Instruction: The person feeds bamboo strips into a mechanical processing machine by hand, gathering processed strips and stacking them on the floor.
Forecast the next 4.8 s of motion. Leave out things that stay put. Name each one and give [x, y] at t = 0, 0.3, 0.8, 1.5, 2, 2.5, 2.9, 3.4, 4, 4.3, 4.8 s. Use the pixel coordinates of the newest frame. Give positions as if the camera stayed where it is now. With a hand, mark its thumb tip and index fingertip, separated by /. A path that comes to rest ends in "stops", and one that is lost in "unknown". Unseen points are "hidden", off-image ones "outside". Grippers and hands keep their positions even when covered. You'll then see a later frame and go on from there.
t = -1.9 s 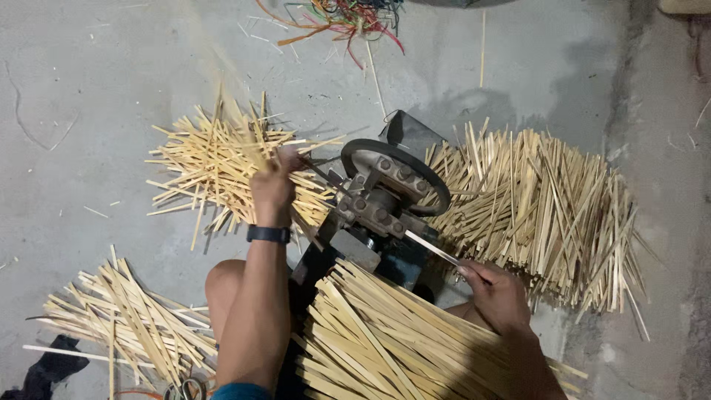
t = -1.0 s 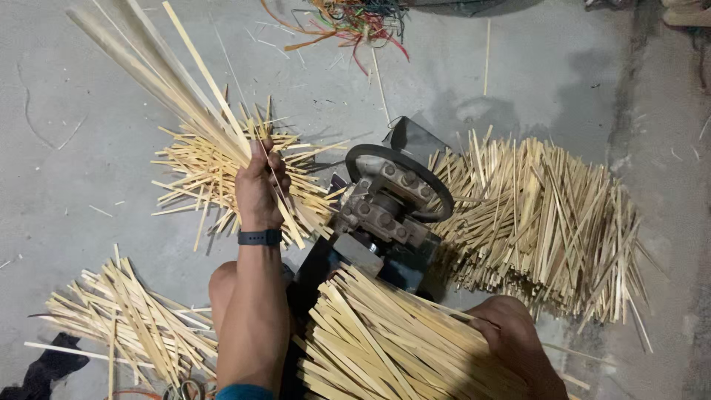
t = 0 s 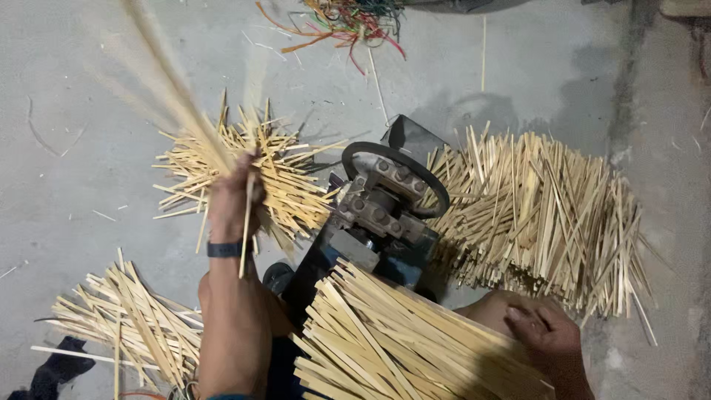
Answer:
bundle of long bamboo strips: [200, 128] [404, 214] [344, 231] [215, 158] [295, 116] [226, 139] [282, 127] [277, 127] [266, 125] [277, 127] [236, 132]
thin bamboo strip: [528, 320] [547, 196] [706, 181] [487, 268] [359, 200] hidden hidden hidden hidden hidden hidden
thin bamboo strip: hidden hidden hidden hidden hidden [502, 295] [441, 253] [341, 182] hidden hidden hidden
thin bamboo strip: hidden hidden hidden hidden hidden hidden hidden [472, 321] [485, 277] [433, 243] hidden
thin bamboo strip: hidden hidden hidden hidden hidden hidden hidden hidden [473, 293] [473, 293] [495, 291]
left hand: [243, 155]/[261, 158] [378, 270]/[385, 265] [344, 289]/[364, 291] [270, 204]/[276, 209] [327, 160]/[333, 170] [262, 146]/[283, 154] [325, 162]/[326, 168] [304, 143]/[318, 150] [311, 153]/[312, 164] [322, 156]/[323, 166] [277, 144]/[291, 151]
right hand: [513, 313]/[515, 304] [496, 253]/[500, 222] [514, 208]/[510, 210] [479, 263]/[477, 262] [462, 288]/[464, 289] [513, 303]/[506, 299] [483, 275]/[481, 272] [457, 319]/[458, 317] [488, 285]/[488, 280] [472, 271]/[471, 259] [504, 307]/[501, 299]

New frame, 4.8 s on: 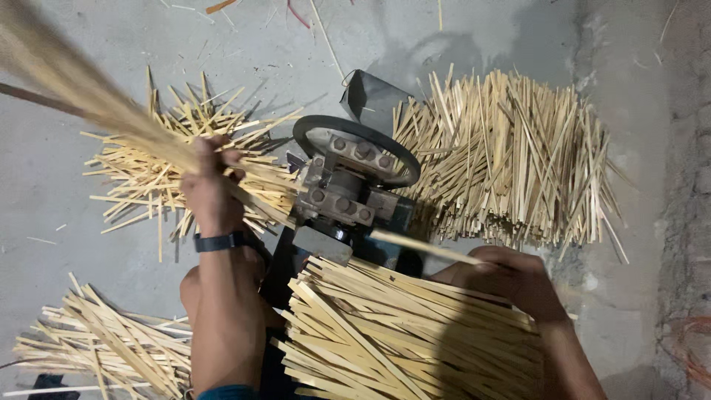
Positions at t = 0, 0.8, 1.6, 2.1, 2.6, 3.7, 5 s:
bundle of long bamboo strips: [144, 133] [157, 120] [225, 133] [200, 121] [195, 94] [223, 122] [169, 110]
thin bamboo strip: [467, 259] [282, 169] hidden hidden hidden hidden hidden
thin bamboo strip: hidden hidden [501, 229] [397, 217] [272, 171] hidden hidden
thin bamboo strip: hidden hidden hidden hidden hidden [396, 217] [292, 169]
left hand: [200, 140]/[222, 145] [241, 146]/[251, 155] [272, 181]/[283, 194] [273, 158]/[278, 165] [258, 113]/[269, 110] [273, 156]/[282, 161] [243, 136]/[259, 147]
right hand: [477, 273]/[474, 265] [432, 243]/[435, 231] [507, 234]/[500, 234] [423, 227]/[425, 230] [427, 230]/[426, 206] [416, 229]/[420, 235] [420, 231]/[421, 226]

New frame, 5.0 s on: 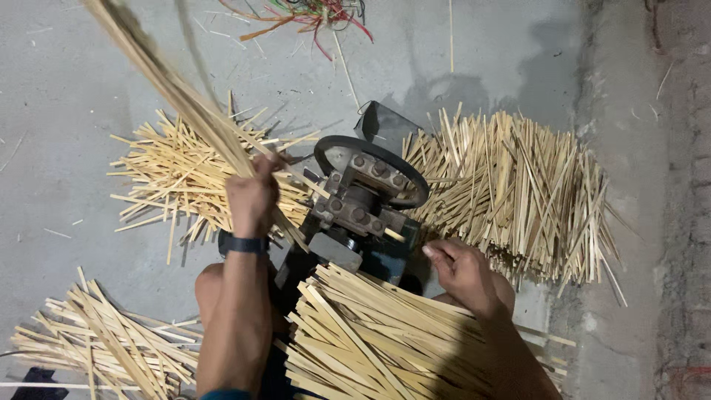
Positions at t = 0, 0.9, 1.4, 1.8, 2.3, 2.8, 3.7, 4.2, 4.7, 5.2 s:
bundle of long bamboo strips: [206, 122] [203, 129] [234, 135] [127, 83] [387, 153] [177, 139] [198, 120] [211, 127] [218, 121] [185, 115]
thin bamboo strip: hidden [493, 264] [405, 234] [232, 118] [421, 210] [497, 274] hidden hidden hidden hidden
thin bamboo strip: hidden hidden hidden hidden hidden hidden [474, 317] [458, 305] [446, 257] [278, 162]
left hand: [270, 150]/[282, 162] [262, 156]/[278, 163] [295, 173]/[294, 177] [196, 78]/[201, 75] [408, 223]/[418, 217] [247, 166]/[261, 167] [257, 153]/[268, 156] [263, 159]/[271, 163] [278, 162]/[282, 168] [255, 137]/[260, 145]
right hand: [427, 252]/[428, 247] [502, 272]/[499, 270] [430, 251]/[431, 244] [421, 253]/[422, 237] [441, 248]/[430, 242] [468, 265]/[466, 260] [448, 307]/[446, 303] [459, 307]/[457, 303] [449, 272]/[444, 264] [427, 254]/[431, 237]

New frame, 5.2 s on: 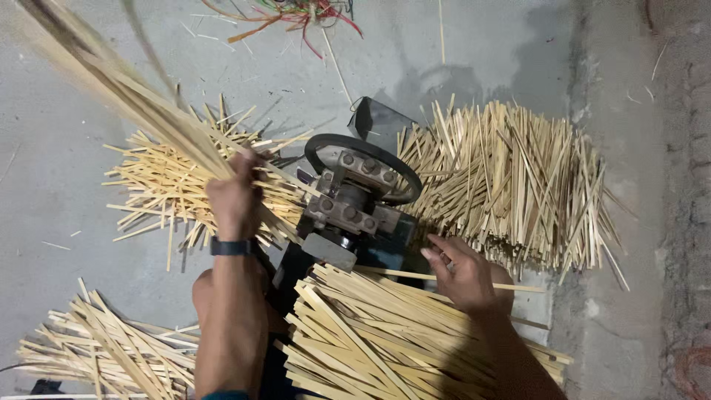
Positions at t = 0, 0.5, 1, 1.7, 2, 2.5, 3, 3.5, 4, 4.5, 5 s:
bundle of long bamboo strips: [178, 128] [490, 170] [164, 137] [106, 112] [191, 118] [197, 121] [167, 168] [154, 160] [213, 139] [71, 109] [245, 133]
thin bamboo strip: [272, 169] [457, 176] [488, 272] [208, 123] [274, 147] [315, 251] [218, 242] hidden hidden hidden hidden
thin bamboo strip: [450, 280] [450, 280] [450, 280] [450, 280] [450, 280] [450, 280] [450, 280] [464, 263] [389, 225] [198, 137] [412, 203]
left hand: [248, 145]/[254, 153] [415, 239]/[418, 239] [242, 165]/[254, 173] [175, 92]/[188, 97] [289, 148]/[303, 144] [234, 138]/[262, 159] [248, 233]/[291, 206] [207, 191]/[223, 196] [269, 169]/[262, 175] [72, 62]/[100, 77] [305, 173]/[321, 172]
right hand: [426, 254]/[430, 236] [430, 218]/[422, 209] [458, 261]/[454, 261] [417, 257]/[415, 241] [396, 256]/[387, 239] [456, 267]/[417, 259] [383, 269]/[374, 265] [451, 267]/[448, 264] [405, 235]/[411, 240] [411, 245]/[408, 233] [452, 241]/[443, 233]

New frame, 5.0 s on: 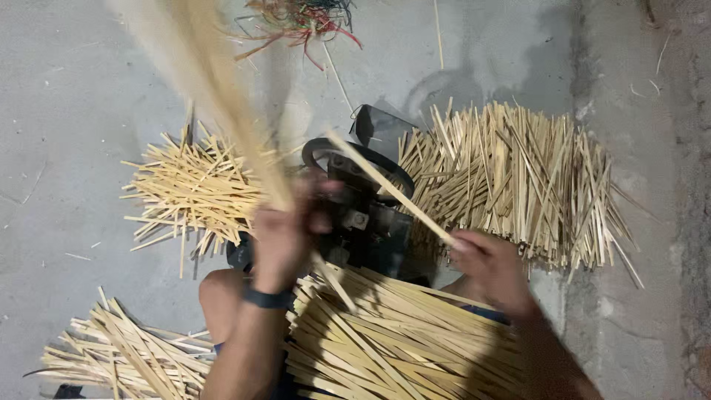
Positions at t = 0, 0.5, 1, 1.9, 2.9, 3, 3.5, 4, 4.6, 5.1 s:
bundle of long bamboo strips: [250, 150] [221, 164] [124, 121] [236, 148] [251, 160] [236, 155] [212, 169] [203, 149] [169, 156] [189, 156]
thin bamboo strip: [417, 211] [410, 237] [200, 126] [551, 274] [304, 196] [289, 187] hidden hidden hidden hidden
thin bamboo strip: hidden hidden hidden hidden hidden [468, 305] [452, 257] [284, 184] hidden hidden
thin bamboo strip: hidden hidden hidden hidden hidden hidden hidden hidden [471, 314] [499, 287]
left hand: [307, 186]/[324, 183] [273, 182]/[275, 190] [178, 99]/[188, 105] [284, 166]/[291, 174] [283, 164]/[294, 172] [263, 156]/[274, 163] [257, 176]/[256, 189] [250, 156]/[259, 166] [194, 152]/[207, 154] [215, 170]/[229, 177]
right hand: [460, 249]/[451, 240] [440, 250]/[441, 254] [417, 248]/[415, 234] [475, 249]/[469, 248] [438, 291]/[438, 289] [441, 304]/[443, 304] [449, 259]/[448, 252] [434, 309]/[437, 305] [456, 310]/[451, 308] [499, 292]/[496, 282]

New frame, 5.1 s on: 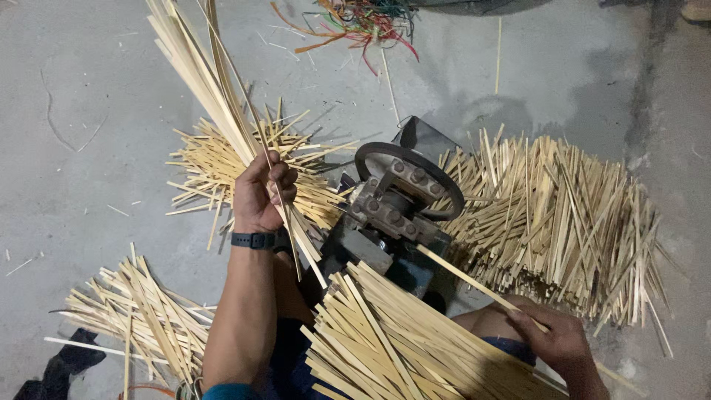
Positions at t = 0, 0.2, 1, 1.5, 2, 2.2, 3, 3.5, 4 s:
bundle of long bamboo strips: [239, 133] [239, 139] [207, 98] [414, 136] [251, 144] [271, 141] [236, 96] [335, 102] [138, 178]
thin bamboo strip: [517, 310] [480, 281] [293, 138] [439, 208] [510, 301] [446, 255] [300, 103] [417, 122] [489, 286]
left hand: [261, 150]/[273, 159] [260, 147]/[283, 164] [265, 105]/[268, 118] [426, 190]/[423, 199] [292, 161]/[291, 169] [315, 169]/[313, 175] [309, 114]/[313, 120] [388, 131]/[393, 126] [172, 211]/[178, 218]
right hand: [516, 315]/[513, 305] [485, 288]/[488, 285] [459, 278]/[458, 268] [440, 231]/[430, 215] [533, 316]/[535, 320] [496, 286]/[495, 287] [436, 275]/[443, 230] [483, 233]/[472, 234] [515, 301]/[511, 301]

